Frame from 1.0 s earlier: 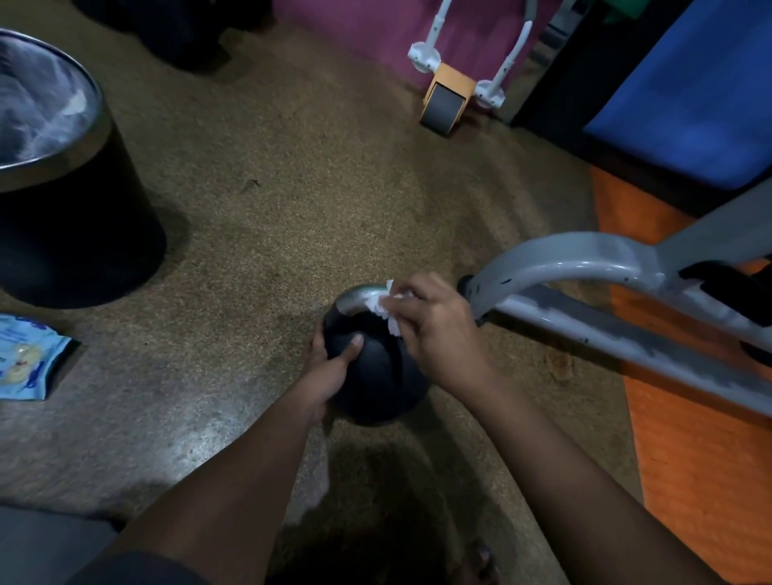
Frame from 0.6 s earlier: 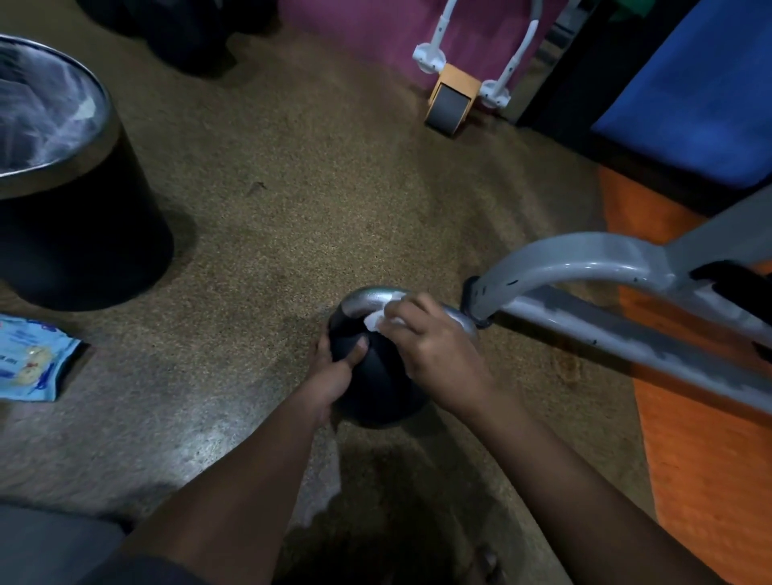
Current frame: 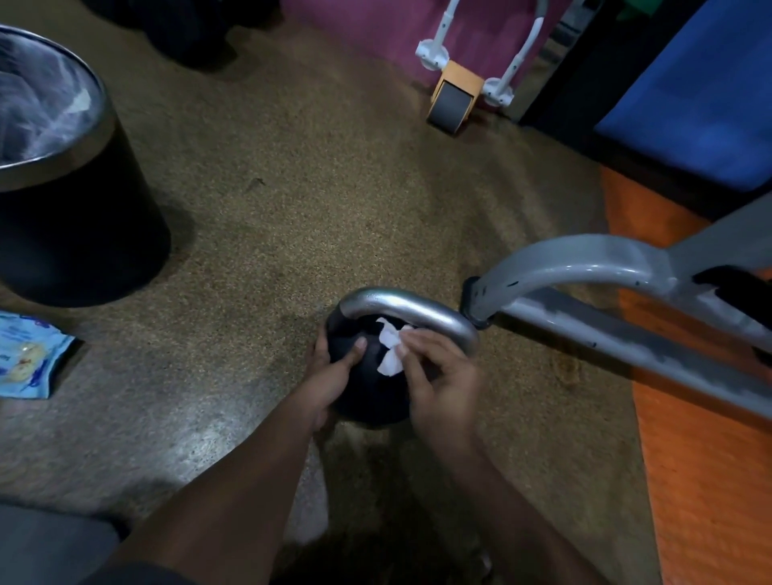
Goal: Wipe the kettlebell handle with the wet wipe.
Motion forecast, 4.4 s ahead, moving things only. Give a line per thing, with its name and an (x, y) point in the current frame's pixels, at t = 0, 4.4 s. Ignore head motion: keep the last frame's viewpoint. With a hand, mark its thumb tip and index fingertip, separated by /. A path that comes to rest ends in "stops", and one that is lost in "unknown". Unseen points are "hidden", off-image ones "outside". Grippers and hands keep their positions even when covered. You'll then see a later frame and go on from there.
white wet wipe: (391, 347) (370, 297)
right hand: (405, 345)/(402, 331) (382, 298)/(373, 297)

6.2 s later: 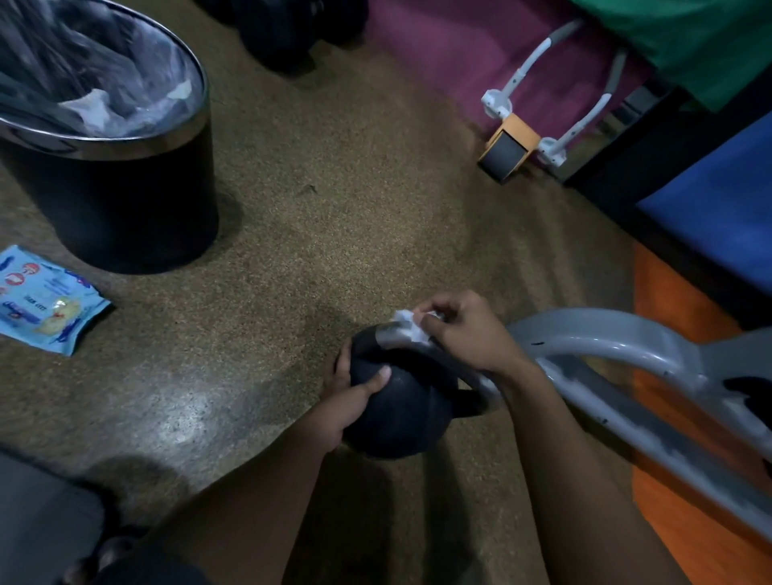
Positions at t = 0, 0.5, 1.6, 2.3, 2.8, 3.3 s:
white wet wipe: (411, 324) (416, 354) (398, 319) (395, 328) (375, 336) (408, 339)
right hand: (417, 312)/(409, 321) (413, 317)/(406, 330) (396, 316)/(401, 324) (398, 317)/(397, 319) (379, 330)/(378, 339) (423, 346)/(414, 324)

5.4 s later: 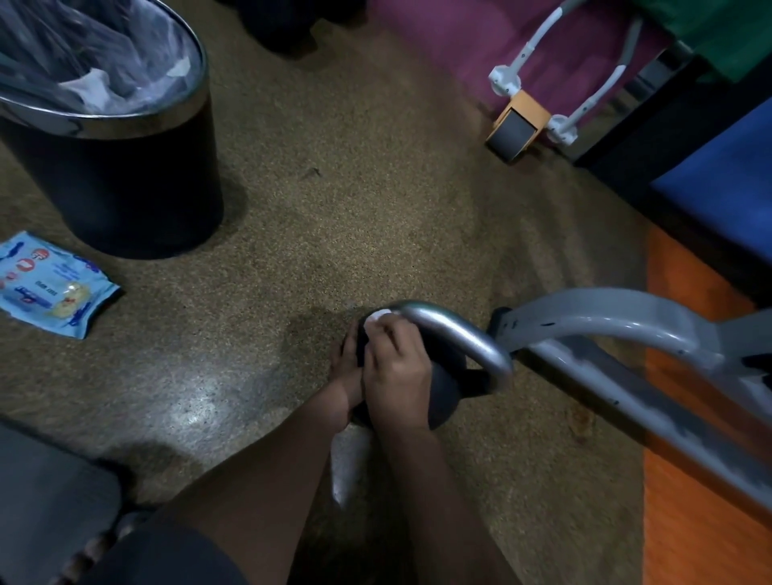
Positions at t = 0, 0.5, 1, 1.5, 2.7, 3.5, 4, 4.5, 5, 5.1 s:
white wet wipe: hidden hidden (378, 319) (378, 315) (390, 300) (419, 333) (397, 297) (401, 303) (399, 295) (402, 334)

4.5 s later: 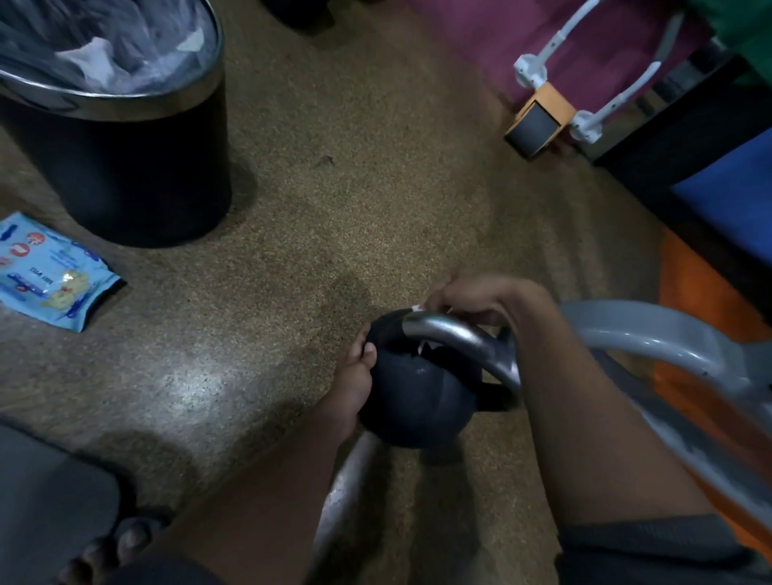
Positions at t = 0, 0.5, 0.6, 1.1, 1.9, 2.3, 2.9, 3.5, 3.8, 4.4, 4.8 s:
white wet wipe: (421, 311) (419, 303) (421, 345) (411, 306) (391, 337) hidden hidden hidden hidden hidden (348, 326)
left hand: (372, 341)/(370, 321) (371, 339)/(371, 319) (371, 340)/(370, 320) (370, 339)/(370, 319) (375, 343)/(379, 321) (378, 340)/(379, 323) (372, 351)/(376, 332) (369, 357)/(367, 329) (364, 357)/(366, 331) (360, 348)/(358, 335) (330, 311)/(365, 311)
right hand: (424, 315)/(420, 318) (422, 304)/(420, 307) (418, 312)/(409, 320) (419, 308)/(405, 312) (382, 326)/(378, 324) (377, 332)/(379, 320) (372, 329)/(372, 333) (397, 386)/(406, 381) (399, 380)/(411, 377) (371, 326)/(373, 331) (369, 328)/(355, 323)

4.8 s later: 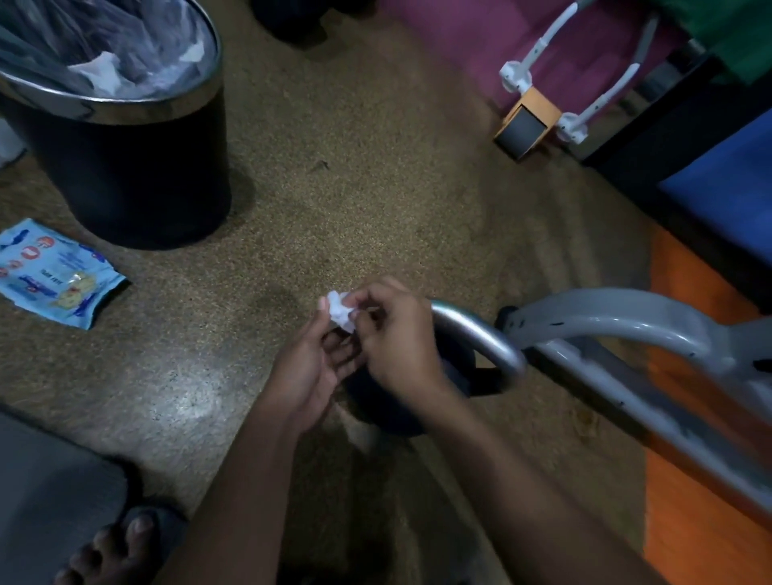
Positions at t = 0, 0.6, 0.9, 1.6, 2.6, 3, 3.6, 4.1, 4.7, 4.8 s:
white wet wipe: (341, 311) (384, 330) (380, 321) (385, 324) (380, 317) (383, 313) (374, 314) (387, 300) (397, 291) (412, 323)
left hand: (324, 298)/(358, 298) (380, 319)/(376, 314) (376, 309)/(366, 308) (378, 324)/(380, 321) (369, 314)/(377, 307) (377, 305)/(388, 302) (377, 306)/(386, 304) (391, 299)/(405, 309) (398, 294)/(405, 312) (404, 302)/(407, 318)
right hand: (361, 311)/(347, 307) (443, 403)/(463, 383) (445, 398)/(472, 396) stops

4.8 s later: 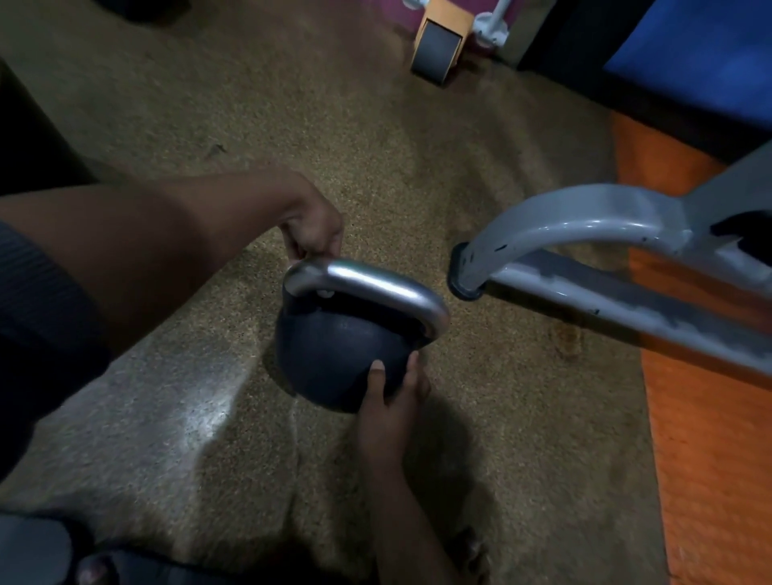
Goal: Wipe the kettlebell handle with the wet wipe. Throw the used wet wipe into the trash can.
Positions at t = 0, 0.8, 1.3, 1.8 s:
white wet wipe: (324, 292) (307, 227) (294, 176) outside
right hand: (379, 362)/(417, 345) (377, 361)/(415, 346) (376, 354)/(413, 344) (215, 259)/(206, 245)

